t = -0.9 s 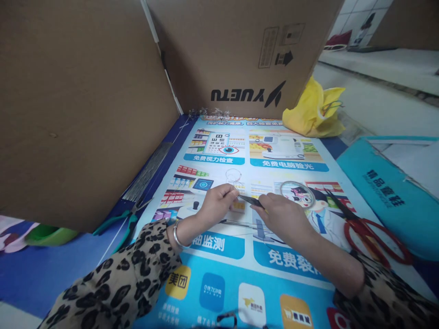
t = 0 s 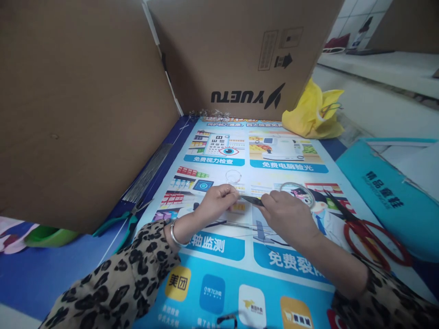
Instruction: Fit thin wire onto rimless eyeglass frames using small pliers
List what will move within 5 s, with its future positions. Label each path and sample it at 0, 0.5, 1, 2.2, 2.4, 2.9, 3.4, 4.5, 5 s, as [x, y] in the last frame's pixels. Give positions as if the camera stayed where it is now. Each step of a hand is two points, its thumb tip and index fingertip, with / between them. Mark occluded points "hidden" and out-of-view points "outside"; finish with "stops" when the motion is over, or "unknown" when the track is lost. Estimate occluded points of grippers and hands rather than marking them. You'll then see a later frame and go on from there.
small yellow-handled needle-nose pliers: [257, 201] [256, 203] [256, 204] [259, 204] [259, 203] [259, 202] [271, 194] [257, 214] [255, 218]
thin silver wire ring: [238, 196] [238, 198] [239, 197] [238, 199] [239, 200] [239, 199] [239, 198] [239, 208] [238, 211]
left hand: [238, 195]/[237, 201] [238, 194]/[239, 200] [239, 191]/[240, 198] [238, 195]/[237, 203] [238, 197]/[237, 204] [240, 196]/[239, 203] [239, 194]/[238, 201] [237, 208]/[234, 211] [238, 214]/[231, 217]
right hand: [261, 205]/[267, 206] [254, 207]/[261, 212] [250, 208]/[261, 218] [255, 208]/[262, 213] [257, 206]/[265, 209] [258, 206]/[264, 207] [263, 195]/[273, 205] [253, 219]/[257, 219] [252, 225]/[256, 226]

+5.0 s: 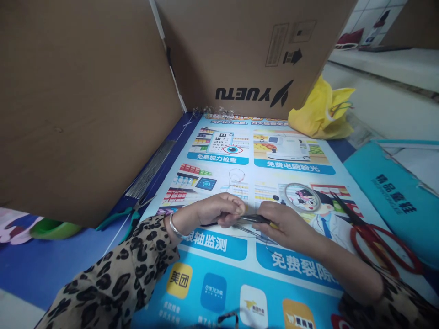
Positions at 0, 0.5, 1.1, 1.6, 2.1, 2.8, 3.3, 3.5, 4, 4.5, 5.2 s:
thin silver wire ring: [242, 211] [245, 207] [246, 202] [246, 204] stops
left hand: [241, 214]/[235, 217] [245, 206]/[242, 211] [241, 187]/[245, 199] [245, 191]/[249, 198] [247, 195]/[243, 203] [246, 195]/[242, 202] [247, 195]/[241, 202] [247, 197]/[242, 205] [249, 204]/[249, 211] [246, 198]/[244, 206] [248, 199]/[243, 207]
right hand: [256, 225]/[259, 226] [256, 222]/[262, 224] [256, 225]/[268, 232] [256, 227]/[269, 233] [252, 222]/[257, 221] [260, 214]/[264, 217] [266, 212]/[268, 218] [267, 211]/[267, 216] [261, 219]/[264, 220] [260, 215]/[263, 216] [264, 211]/[265, 215]

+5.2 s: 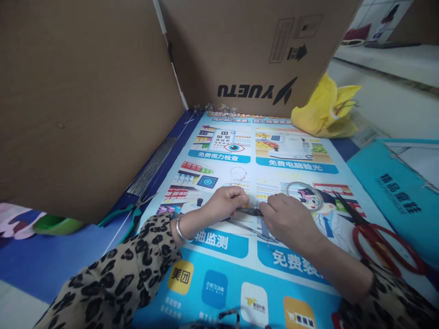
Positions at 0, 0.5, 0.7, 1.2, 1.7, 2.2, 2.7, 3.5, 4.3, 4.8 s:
small yellow-handled needle-nose pliers: [257, 212] [257, 212] [257, 212] [257, 211] [257, 215] [272, 195] [265, 198] [261, 201] [264, 199] [266, 200]
thin silver wire ring: [249, 204] [249, 204] [249, 204] [248, 203] [251, 208] [246, 194] [250, 204] [252, 205] [255, 209] [253, 210]
left hand: [250, 198]/[245, 205] [250, 198]/[246, 205] [250, 198]/[245, 205] [248, 195]/[244, 203] [251, 205]/[249, 211] [243, 190]/[243, 194] [249, 199]/[249, 204] [253, 197]/[249, 204] [255, 202]/[252, 210] [252, 205]/[251, 211]
right hand: [266, 209]/[267, 214] [265, 209]/[266, 214] [266, 209]/[267, 215] [266, 211]/[267, 214] [267, 216]/[265, 217] [264, 199]/[265, 206] [257, 204]/[260, 210] [255, 208]/[259, 214] [257, 207]/[260, 211] [257, 207]/[258, 208]

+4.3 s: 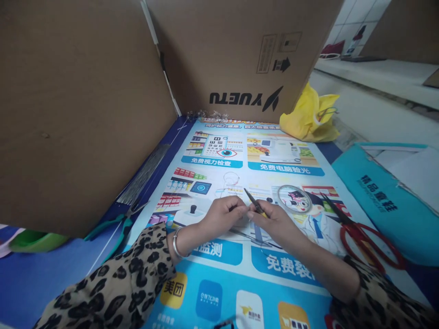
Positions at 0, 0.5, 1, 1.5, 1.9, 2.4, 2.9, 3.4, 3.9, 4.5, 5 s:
small yellow-handled needle-nose pliers: [256, 204] [257, 204] [265, 195] [265, 194] [265, 197] [267, 199] [260, 205] [267, 200] [267, 197] [266, 196] [257, 203]
thin silver wire ring: [247, 214] [246, 215] [229, 194] [230, 196] [233, 197] [242, 204] [243, 205] [244, 210] [245, 212] [246, 209] [239, 204]
left hand: [247, 207]/[244, 215] [245, 210]/[243, 216] [223, 184]/[223, 188] [226, 189]/[224, 189] [232, 196]/[228, 196] [245, 208]/[235, 205] [245, 208]/[238, 204] [244, 208]/[245, 209] [248, 207]/[243, 215] [243, 202]/[242, 208] [241, 199]/[240, 205]
right hand: [249, 212]/[252, 216] [250, 212]/[250, 213] [252, 200]/[256, 204] [253, 199]/[256, 203] [252, 203]/[256, 205] [256, 203]/[257, 205] [255, 207]/[256, 211] [255, 205]/[257, 208] [254, 202]/[256, 206] [256, 201]/[256, 204] [254, 207]/[253, 206]

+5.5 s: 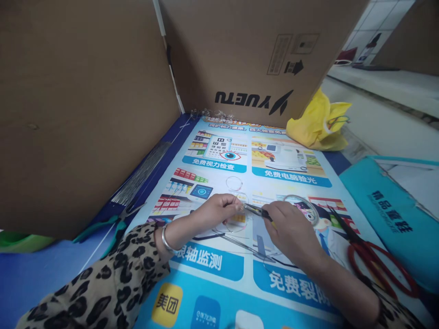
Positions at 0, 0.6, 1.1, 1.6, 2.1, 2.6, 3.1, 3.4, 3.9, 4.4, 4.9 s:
thin silver wire ring: [240, 214] [241, 212] [242, 217] [242, 221] [242, 221] [242, 221] [243, 222] stops
left hand: [243, 205]/[239, 214] [243, 203]/[243, 211] [247, 211]/[241, 219] [245, 208]/[239, 218] [244, 207]/[239, 216] [245, 206]/[241, 214] [244, 206]/[241, 215] [243, 206]/[240, 215] [248, 212]/[244, 218] [248, 214]/[244, 218] [247, 209]/[244, 214]
right hand: [266, 216]/[262, 211] [267, 216]/[264, 211] [267, 218]/[265, 212] [274, 218]/[271, 216] [277, 219]/[266, 204] [278, 217]/[266, 203] [277, 218]/[266, 204] [275, 218]/[265, 204] [269, 219]/[268, 206] [267, 222]/[264, 209] [278, 219]/[268, 204]

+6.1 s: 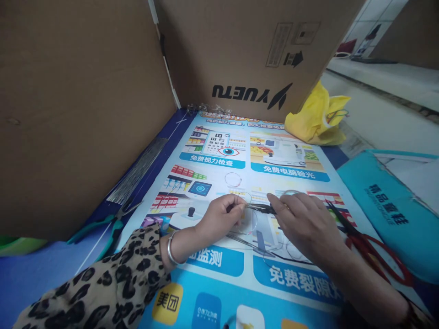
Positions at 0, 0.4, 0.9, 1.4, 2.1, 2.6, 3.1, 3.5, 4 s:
thin silver wire ring: [244, 218] [243, 220] [245, 220] [245, 220] [242, 216] [240, 207] [247, 221] [247, 221] [243, 219]
right hand: [278, 209]/[269, 197] [279, 211]/[268, 199] [273, 214]/[268, 204] [276, 213]/[267, 204] [268, 212]/[267, 201] [269, 210]/[267, 200] [269, 211]/[268, 200] [269, 213]/[266, 202] [264, 213]/[261, 206]

